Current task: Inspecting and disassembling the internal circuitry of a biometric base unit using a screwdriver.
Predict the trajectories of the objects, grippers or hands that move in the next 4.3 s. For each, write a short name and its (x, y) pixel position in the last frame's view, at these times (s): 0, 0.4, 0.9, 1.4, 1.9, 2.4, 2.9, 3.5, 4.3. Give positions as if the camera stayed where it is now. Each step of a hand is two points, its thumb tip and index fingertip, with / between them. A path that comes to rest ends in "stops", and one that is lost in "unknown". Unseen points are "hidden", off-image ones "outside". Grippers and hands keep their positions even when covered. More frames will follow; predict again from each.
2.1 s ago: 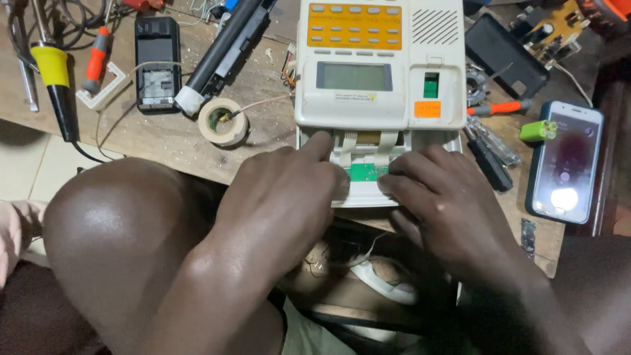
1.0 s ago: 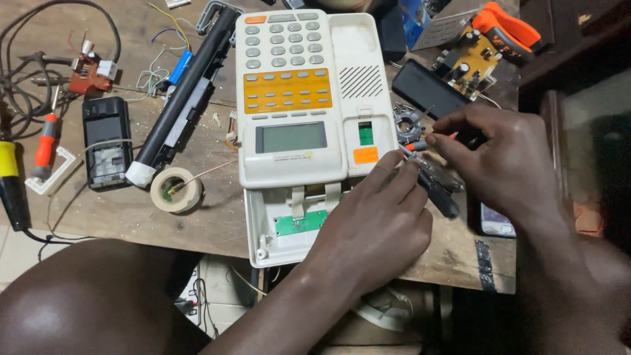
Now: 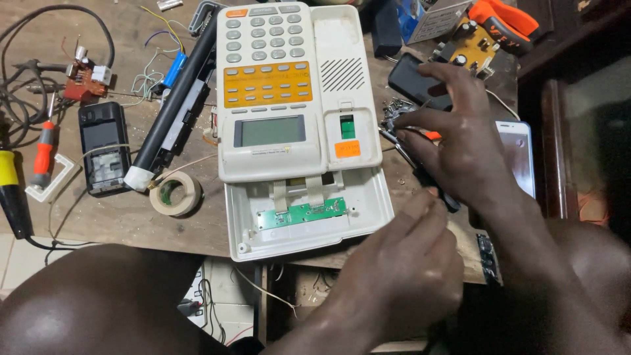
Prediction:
left hand: (446, 256)/(443, 255) (467, 281)/(462, 290) (472, 289)/(466, 304) (447, 233)/(437, 254) (397, 213)/(398, 231) (396, 213)/(397, 224) (385, 185)/(367, 194) (366, 179)/(383, 174) (337, 214)/(335, 225)
right hand: (401, 131)/(399, 123) (388, 130)/(394, 124) (390, 127)/(396, 121) (399, 125)/(402, 123) (397, 125)/(407, 127) (392, 137)/(398, 132) (397, 136)/(399, 131) (383, 188)/(386, 173) (421, 206)/(440, 184)

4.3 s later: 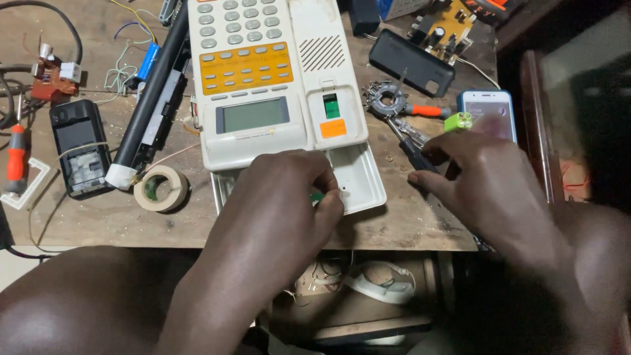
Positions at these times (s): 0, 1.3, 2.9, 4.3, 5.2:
black-handled screwdriver: (413, 155) (501, 139) (494, 147) (460, 113) (449, 170)
narrow green circuit board: (317, 197) hidden hidden hidden (288, 192)
small silver screw: hidden (359, 168) (353, 147) (381, 147) (378, 202)
left hand: (329, 194)/(328, 205) (348, 169)/(357, 178) (346, 151)/(354, 159) (346, 225)/(316, 199) (305, 202)/(310, 182)
right hand: (411, 182)/(429, 158) (464, 158)/(463, 120) (487, 153)/(471, 124) (463, 115)/(448, 101) (439, 159)/(433, 168)

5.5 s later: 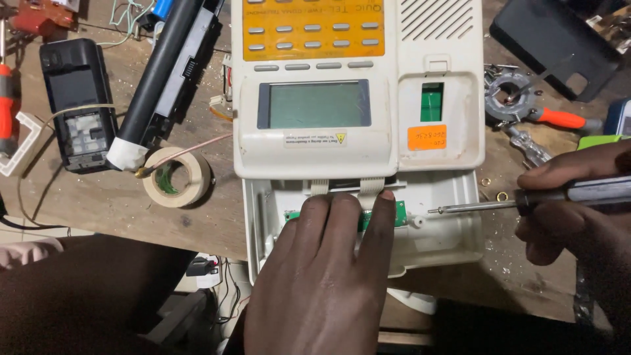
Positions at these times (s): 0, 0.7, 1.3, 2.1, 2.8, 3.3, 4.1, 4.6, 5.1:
black-handled screwdriver: (552, 198) (539, 200) (478, 223) (459, 223) (461, 203) (464, 203) (465, 208) (461, 213) (485, 206)
narrow green circuit board: (345, 217) (342, 226) (332, 229) (324, 231) (327, 240) (331, 232) (334, 230) stops
small silver screw: (434, 210) (418, 205) (406, 223) hidden hidden hidden hidden hidden hidden
left hand: (370, 245)/(383, 193) (370, 240)/(382, 199) (371, 235)/(377, 209) (368, 225)/(374, 201) (364, 248)/(375, 209) (371, 237)/(377, 209) (378, 244)/(381, 200) (376, 245)/(379, 202) (370, 240)/(383, 199)
right hand: (541, 193)/(532, 177) (496, 211)/(531, 176) (451, 236)/(483, 155) (408, 234)/(449, 163) (413, 211)/(451, 139) (416, 222)/(457, 168) (425, 230)/(458, 173) (407, 225)/(447, 165) (428, 209)/(481, 183)

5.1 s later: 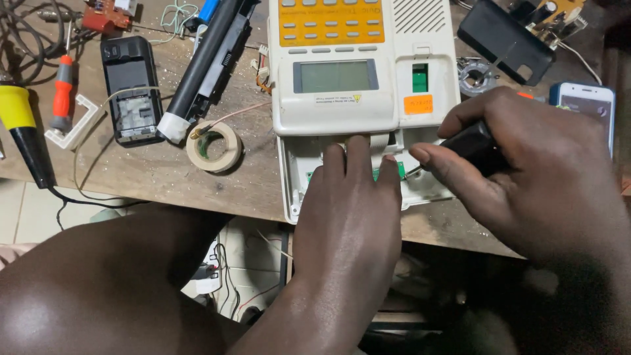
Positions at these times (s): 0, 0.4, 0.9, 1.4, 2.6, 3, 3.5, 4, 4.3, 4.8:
black-handled screwdriver: (461, 146) (546, 119) (587, 122) (559, 157) (581, 79) (553, 91) (523, 93) (502, 98) (495, 94) (487, 91)
narrow green circuit board: (356, 175) (374, 176) (368, 170) stops
small silver screw: hidden (434, 163) (484, 156) hidden hidden hidden hidden hidden hidden hidden
left hand: (377, 194)/(385, 161) (372, 220)/(390, 152) (485, 164)/(481, 173) (485, 168)/(488, 167) (508, 159)/(484, 174) (507, 161)/(484, 182) (512, 165)/(485, 182) (502, 84)/(488, 69) (474, 67)/(463, 62) (474, 71)/(464, 67)
right hand: (422, 153)/(457, 132) (512, 98)/(548, 82) (618, 88)/(599, 99) (490, 171)/(494, 155) (527, 70)/(525, 79) (510, 90)/(507, 85) (489, 82)/(486, 66) (482, 87)/(474, 53) (485, 94)/(465, 57) (473, 98)/(473, 73)

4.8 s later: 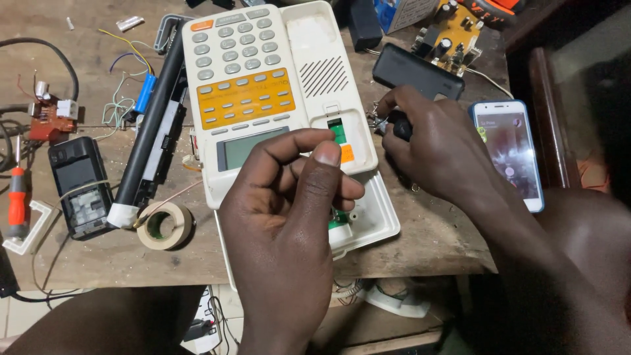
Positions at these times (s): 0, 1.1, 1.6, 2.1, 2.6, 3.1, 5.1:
black-handled screwdriver: (400, 127) (406, 132) (436, 134) (453, 179) (525, 153) (498, 159) (432, 117)
ring magnet covered with screws: (381, 118) (381, 118) (381, 118) (381, 118) (381, 118) (381, 118) (401, 108)
left hand: (330, 149)/(331, 141) (308, 145)/(315, 143) (335, 170)/(340, 172) (376, 193)/(385, 190) (376, 185)/(388, 188) (373, 181)/(385, 186) unknown
right hand: (390, 135)/(385, 113) (385, 132)/(390, 122) (386, 151)/(391, 141) (393, 202)/(394, 181) (501, 137)/(492, 126) (574, 160)/(527, 113) (398, 129)/(413, 86)

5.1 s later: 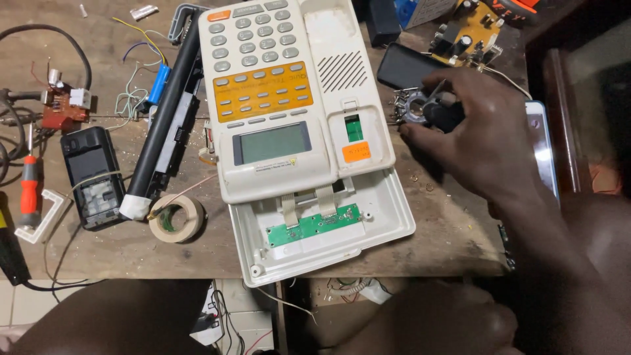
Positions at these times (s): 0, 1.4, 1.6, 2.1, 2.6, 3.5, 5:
black-handled screwdriver: (446, 116) (506, 139) (511, 144) (533, 132) (515, 133) (524, 115) (518, 128)
ring magnet covered with screws: (414, 106) (482, 82) (503, 70) (539, 49) (510, 77) (435, 132) (439, 156)
small orange and grey screwdriver: hidden (456, 145) (454, 156) (449, 172) (434, 148) hidden hidden
clear-handled tester screwdriver: hidden (472, 144) (468, 157) (467, 168) (445, 150) (444, 214) (444, 214)
right hand: (410, 128)/(427, 85) (517, 105)/(471, 91) (543, 86)/(466, 82) (596, 52)/(527, 47) (567, 66)/(474, 80) (474, 121)/(480, 113) (474, 139)/(461, 124)

